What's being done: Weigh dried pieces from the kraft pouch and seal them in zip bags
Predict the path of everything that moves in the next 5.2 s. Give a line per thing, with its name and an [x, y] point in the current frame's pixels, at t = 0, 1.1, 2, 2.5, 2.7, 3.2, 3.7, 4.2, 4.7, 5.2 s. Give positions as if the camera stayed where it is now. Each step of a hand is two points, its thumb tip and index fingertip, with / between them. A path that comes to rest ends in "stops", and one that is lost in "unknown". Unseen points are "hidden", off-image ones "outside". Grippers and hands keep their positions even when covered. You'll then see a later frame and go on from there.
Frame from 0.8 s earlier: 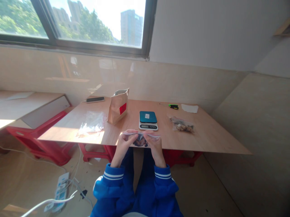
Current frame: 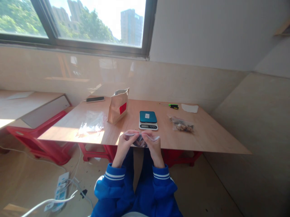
right hand: [142, 134]/[142, 135] [143, 135]/[143, 135] [141, 136]/[141, 135] [141, 135]/[140, 135] [146, 135]/[145, 129] [146, 134]/[145, 136] [146, 134]/[146, 137] [148, 133]/[147, 135] [144, 135]/[144, 138] [140, 136]/[139, 136]

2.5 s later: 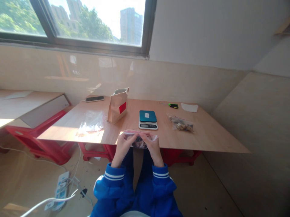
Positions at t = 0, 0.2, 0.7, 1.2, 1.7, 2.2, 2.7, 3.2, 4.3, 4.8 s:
filled clear zip bag: [139, 140] [137, 139] [140, 140] [140, 142] [140, 140] [138, 141] [137, 142] [137, 142] [132, 139] [141, 133]
left hand: [138, 134]/[139, 134] [135, 133]/[136, 132] [137, 134]/[137, 134] [137, 134]/[135, 137] [134, 132]/[134, 132] [135, 132]/[134, 133] [135, 132]/[134, 133] [135, 132]/[134, 133] [121, 127]/[120, 131] [124, 128]/[125, 129]
right hand: [141, 135]/[140, 134] [145, 134]/[145, 128] [146, 134]/[145, 135] [146, 133]/[145, 136] [148, 133]/[146, 135] [144, 134]/[144, 137] [140, 136]/[139, 135] [139, 135]/[139, 137] [145, 134]/[145, 133] [152, 132]/[155, 131]

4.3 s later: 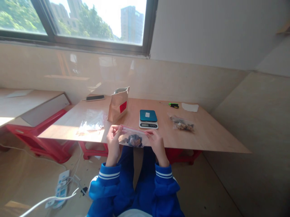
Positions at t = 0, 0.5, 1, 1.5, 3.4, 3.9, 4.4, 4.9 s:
filled clear zip bag: [133, 138] [142, 132] [182, 127] [180, 121] stops
kraft pouch with red label: [118, 105] [118, 105] [118, 105] [118, 105] [120, 116] [121, 116] [121, 115] [124, 110]
left hand: [122, 126]/[120, 129] [124, 127]/[125, 128] [115, 127]/[119, 126] [113, 127]/[116, 126] [129, 118]/[130, 112] [126, 114]/[129, 110] [125, 112]/[127, 109] [120, 107]/[124, 103]
right hand: [146, 133]/[146, 132] [153, 132]/[155, 131] [186, 123]/[198, 123] [175, 123]/[181, 120] [126, 117]/[120, 115] unknown

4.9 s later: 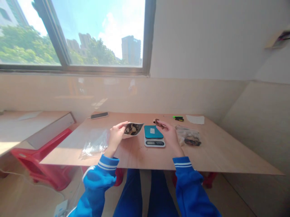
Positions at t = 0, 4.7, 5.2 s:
handful of dried brown slices: [158, 124] [152, 130] [152, 130]
pale dried slice with dark rind: hidden [175, 98] [158, 129]
left hand: [124, 127]/[128, 123] [121, 137]/[118, 133] [121, 141]/[118, 136]
right hand: [156, 128]/[154, 122] [174, 101]/[177, 96] [164, 125]/[162, 123]

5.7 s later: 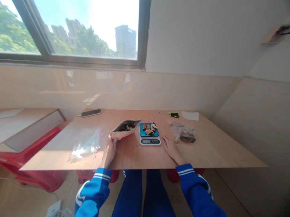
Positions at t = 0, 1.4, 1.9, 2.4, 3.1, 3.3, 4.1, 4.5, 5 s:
kraft pouch with red label: hidden [123, 135] [122, 134] [122, 132] [120, 124] stops
pale dried slice with dark rind: [154, 127] [154, 127] [154, 127] [154, 127] hidden hidden [154, 126] [163, 130] [163, 130]
dark dried slice: hidden hidden hidden hidden [147, 127] [146, 126] [145, 135] [145, 135] [147, 140]

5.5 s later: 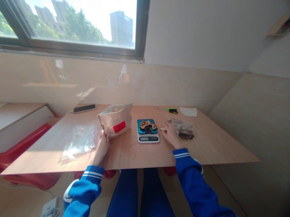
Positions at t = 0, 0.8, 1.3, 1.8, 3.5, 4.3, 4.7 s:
pale dried slice with dark rind: [162, 129] [162, 127] [162, 125] hidden [151, 123] stops
empty clear zip bag: hidden hidden hidden hidden [80, 142] [77, 146] [129, 159]
left hand: [109, 134]/[108, 134] [108, 134]/[108, 134] [108, 134]/[108, 133] [108, 134]/[107, 133] [110, 130]/[109, 130] [93, 138]/[92, 140] [133, 177]/[131, 171]
right hand: [162, 130]/[159, 127] [163, 121]/[160, 122] [162, 128]/[160, 124] unknown

